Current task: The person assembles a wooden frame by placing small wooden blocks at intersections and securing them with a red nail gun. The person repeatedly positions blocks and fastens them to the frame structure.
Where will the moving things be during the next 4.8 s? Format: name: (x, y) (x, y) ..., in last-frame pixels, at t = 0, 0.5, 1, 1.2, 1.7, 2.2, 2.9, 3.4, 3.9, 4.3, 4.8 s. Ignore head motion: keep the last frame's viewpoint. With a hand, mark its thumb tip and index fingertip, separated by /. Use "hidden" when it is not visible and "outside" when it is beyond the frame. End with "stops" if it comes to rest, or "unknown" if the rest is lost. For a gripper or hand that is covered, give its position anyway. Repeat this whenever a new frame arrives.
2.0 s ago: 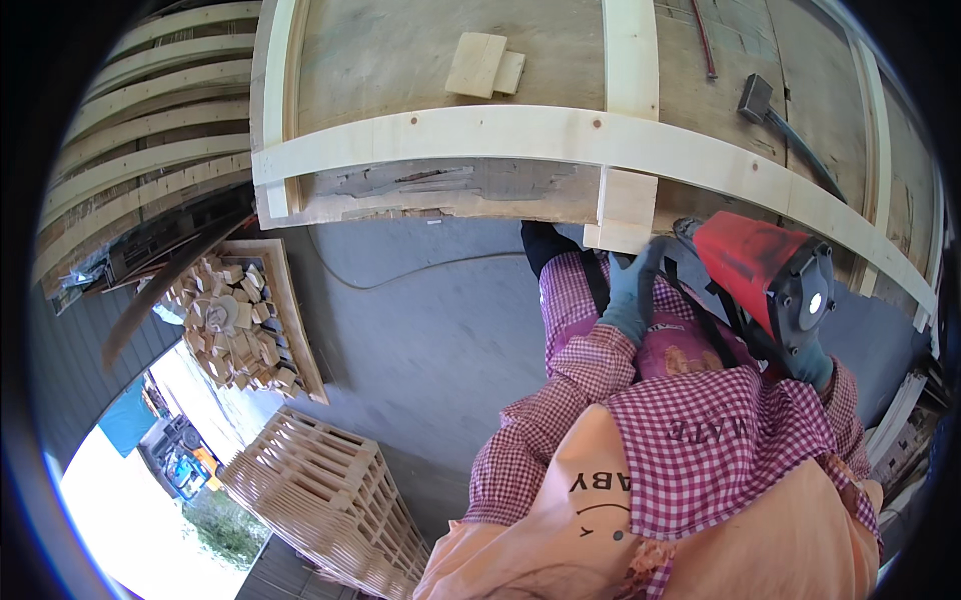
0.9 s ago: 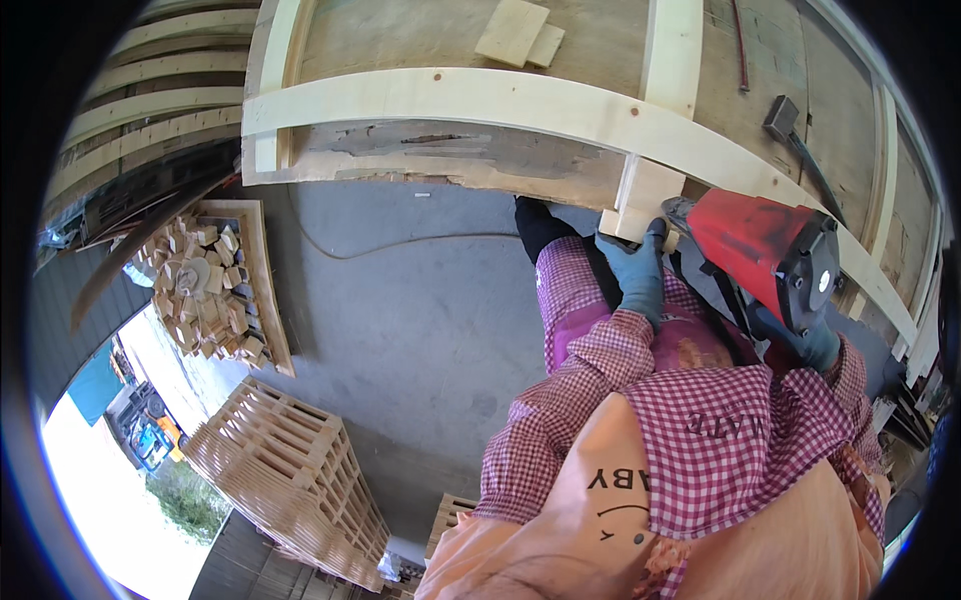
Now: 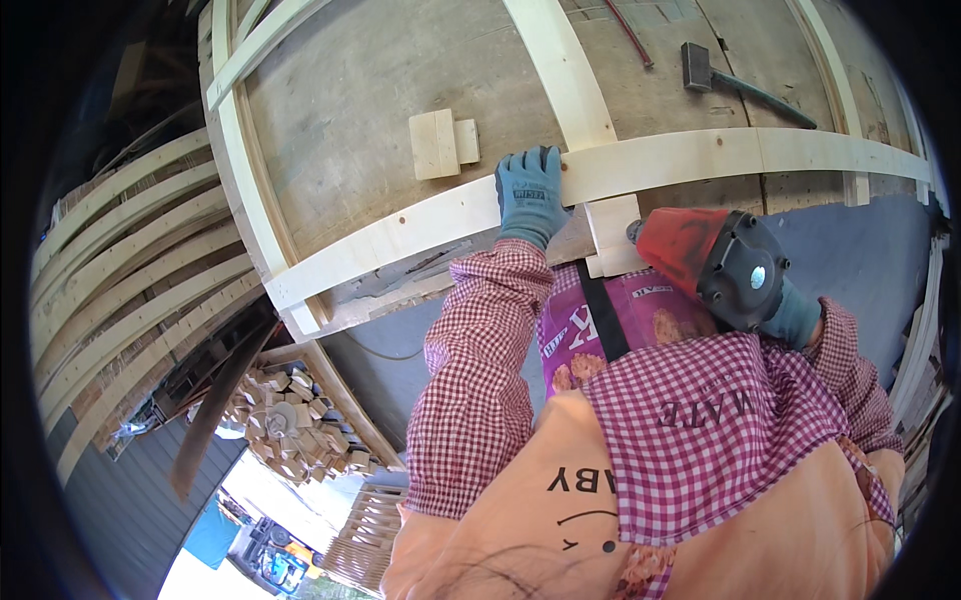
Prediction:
red nail gun: (706, 261) (702, 263) (705, 266) (705, 269) (701, 269) (706, 257) (715, 150) (716, 145) (709, 137) (708, 139) (705, 163)
left hand: (566, 201)/(554, 157) (565, 204)/(553, 158) (558, 186)/(551, 148) (564, 181)/(560, 147) (567, 194)/(560, 152) stops
right hand: (725, 313)/(706, 272) (719, 306)/(700, 269) (724, 310)/(705, 271) (726, 319)/(708, 271) (723, 320)/(707, 271) (733, 306)/(714, 252) (736, 219)/(727, 214) (735, 212)/(739, 223) (736, 213)/(716, 195) (736, 211)/(720, 200) (730, 221)/(707, 194)

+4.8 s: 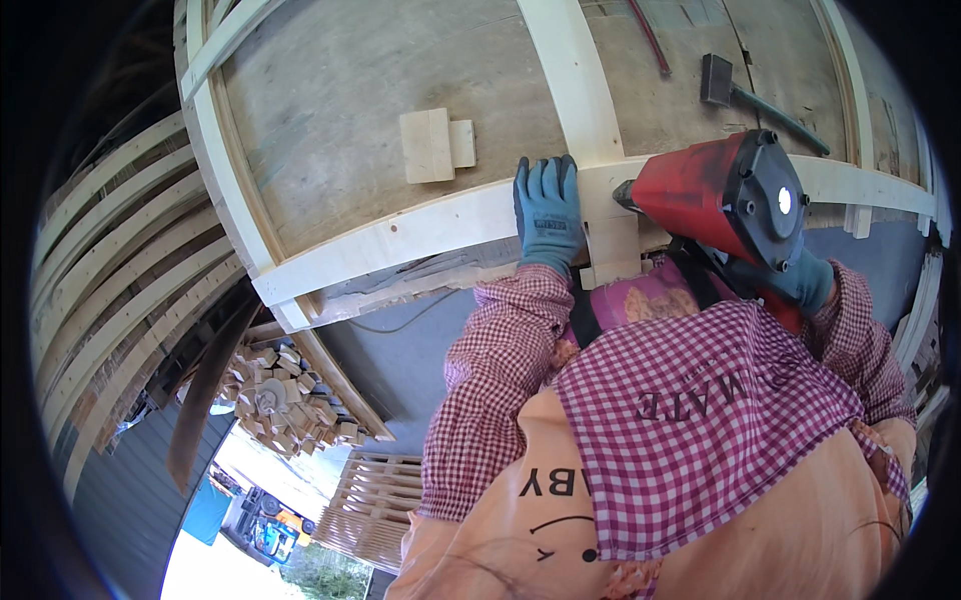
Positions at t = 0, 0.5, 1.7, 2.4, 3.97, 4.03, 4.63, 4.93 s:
red nail gun: (718, 198) (703, 189) (758, 261) (761, 232) (878, 294) (884, 292) (888, 251) (887, 248)
small stepped wooden block: (613, 249) (613, 249) (600, 244) (471, 96) (829, 224) (832, 227) (858, 249) (859, 249)
left hand: (575, 204)/(567, 158) (577, 204)/(567, 157) (623, 263)/(550, 229) (495, 124)/(416, 89) (824, 227)/(805, 214) (827, 236)/(806, 214) (857, 270)/(834, 220) (856, 268)/(835, 220)
right hand: (733, 262)/(714, 229) (720, 259)/(702, 222) (746, 315)/(761, 278) (764, 278)/(774, 251) (868, 323)/(871, 309) (874, 316)/(878, 301) (883, 281)/(884, 265) (881, 280)/(882, 264)

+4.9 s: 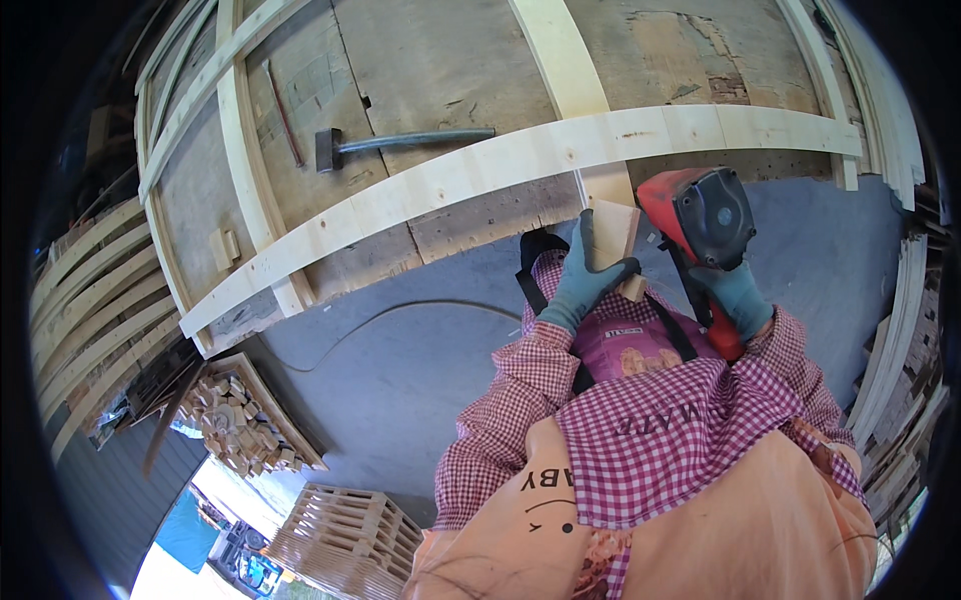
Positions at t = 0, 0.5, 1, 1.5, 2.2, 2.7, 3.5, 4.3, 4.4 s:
red nail gun: (697, 219) (700, 219) (721, 227) (731, 228) (724, 237) (725, 231) (690, 222) (694, 217) (696, 216)
small stepped wooden block: (613, 238) (610, 236) (604, 200) (599, 197) (591, 205) (598, 206) (603, 191) (606, 199) (606, 199)
left hand: (633, 267)/(587, 212) (631, 261)/(585, 212) (637, 220)/(558, 199) (625, 211)/(560, 194) (598, 193)/(549, 190) (604, 191)/(551, 197) (613, 195)/(565, 190) (551, 191)/(525, 125) (558, 184)/(540, 116)
right hand: (689, 273)/(694, 247) (695, 271)/(699, 244) (719, 275)/(724, 246) (730, 278)/(731, 245) (722, 284)/(734, 245) (739, 287)/(728, 235) (705, 258)/(688, 230) (713, 262)/(691, 218) (717, 260)/(695, 215)

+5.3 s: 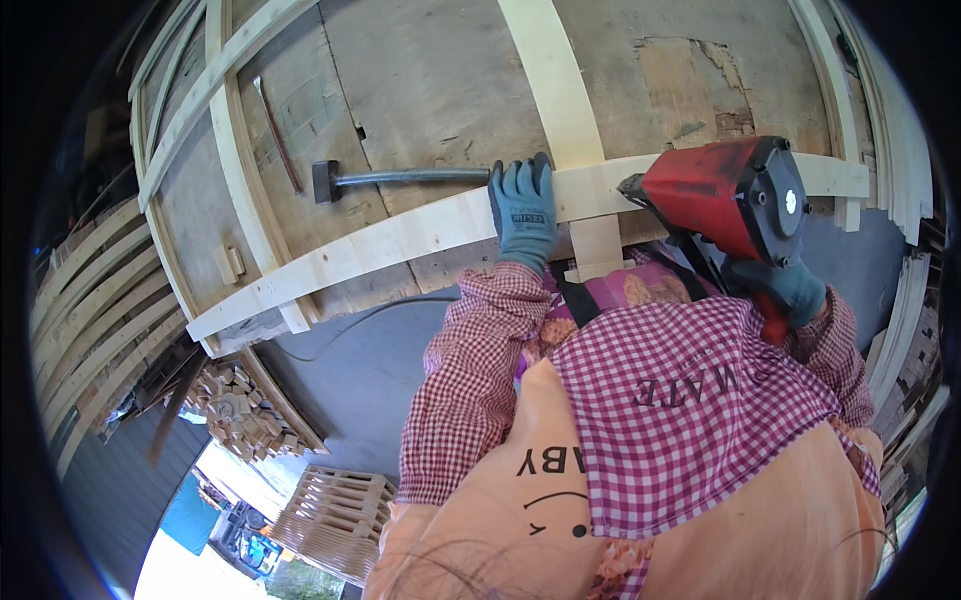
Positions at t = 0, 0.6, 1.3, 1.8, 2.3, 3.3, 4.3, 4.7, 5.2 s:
red nail gun: (724, 198) (705, 191) (701, 178) (711, 107) (696, 150) (690, 162) (667, 190) (704, 213) (748, 258)
left hand: (548, 204)/(541, 158) (552, 203)/(546, 163) (552, 206)/(545, 163) (553, 206)/(546, 164) (552, 190)/(545, 160) (561, 193)/(552, 164) (552, 188)/(544, 158) (605, 263)/(555, 231) (583, 271)/(554, 256)
right hand: (735, 271)/(720, 242) (723, 262)/(702, 227) (714, 248)/(698, 228) (732, 205)/(728, 196) (705, 224)/(702, 221) (716, 244)/(706, 238) (677, 266)/(659, 225) (700, 280)/(694, 246) (738, 315)/(736, 281)

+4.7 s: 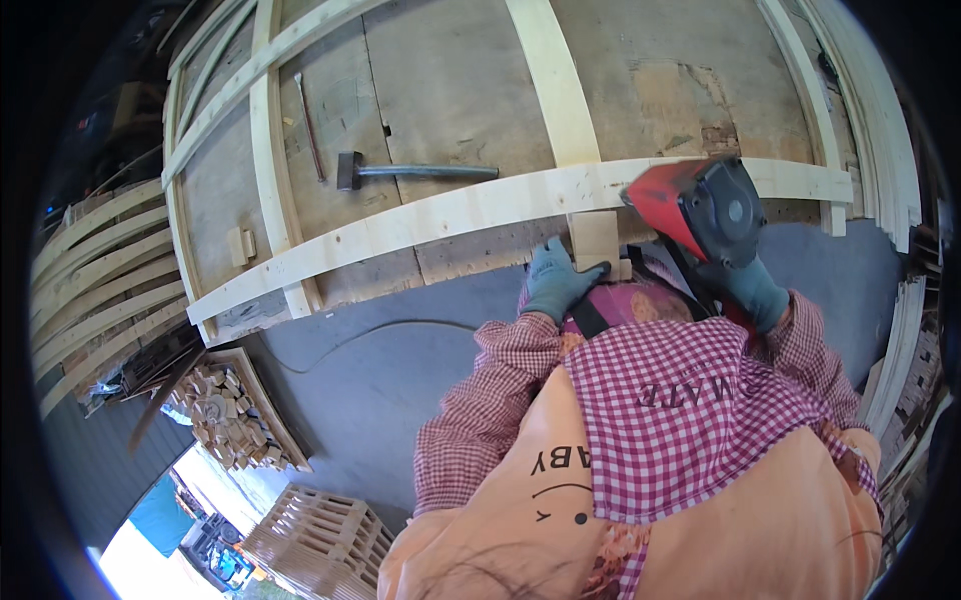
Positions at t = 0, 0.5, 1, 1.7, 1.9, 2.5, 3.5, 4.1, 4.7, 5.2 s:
red nail gun: (695, 210) (741, 254) (708, 193) (778, 246) (804, 252) (852, 297) (866, 150) (869, 145) hidden hidden
small stepped wooden block: (596, 243) (580, 245) (448, 118) stops
left hand: (603, 270)/(556, 241) (581, 268)/(554, 257) (482, 156)/(434, 142) (502, 235)/(478, 194) (482, 233)/(453, 193) (667, 209)/(648, 159) (806, 183)/(780, 180) unknown
right hand: (694, 274)/(688, 243) (734, 311)/(730, 279) (695, 252)/(687, 232) (768, 294)/(768, 280) (802, 294)/(801, 278) (840, 323)/(842, 315) (859, 165)/(857, 167) (860, 157)/(861, 166) unknown

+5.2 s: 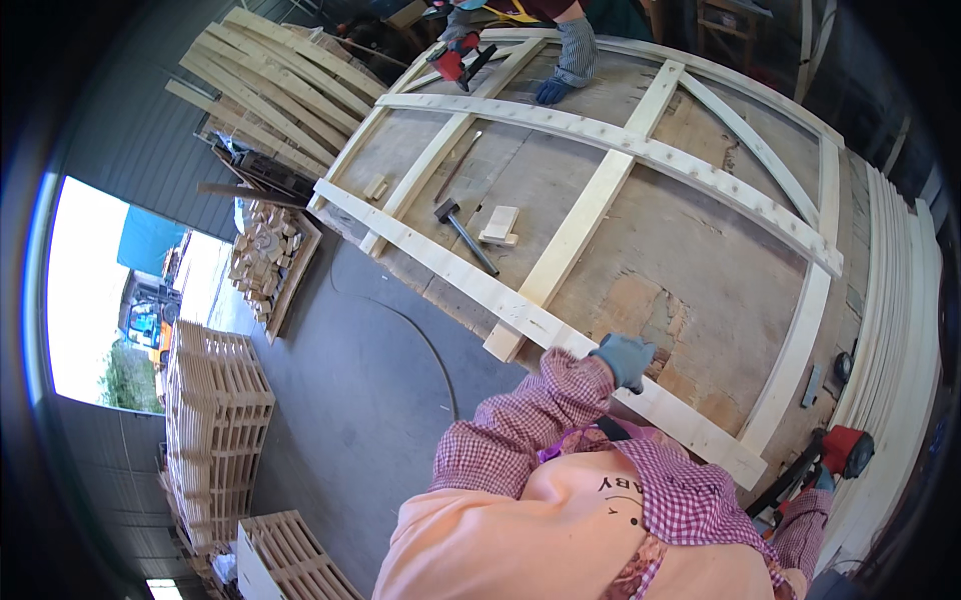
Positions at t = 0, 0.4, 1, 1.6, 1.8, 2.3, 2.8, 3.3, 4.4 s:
left hand: (636, 392)/(646, 351) (625, 407)/(628, 356) (624, 407)/(625, 359) (625, 407)/(627, 360) (625, 406)/(628, 359) (624, 407)/(626, 359) (622, 410)/(623, 364) (616, 407)/(618, 358) (663, 105)/(605, 61)

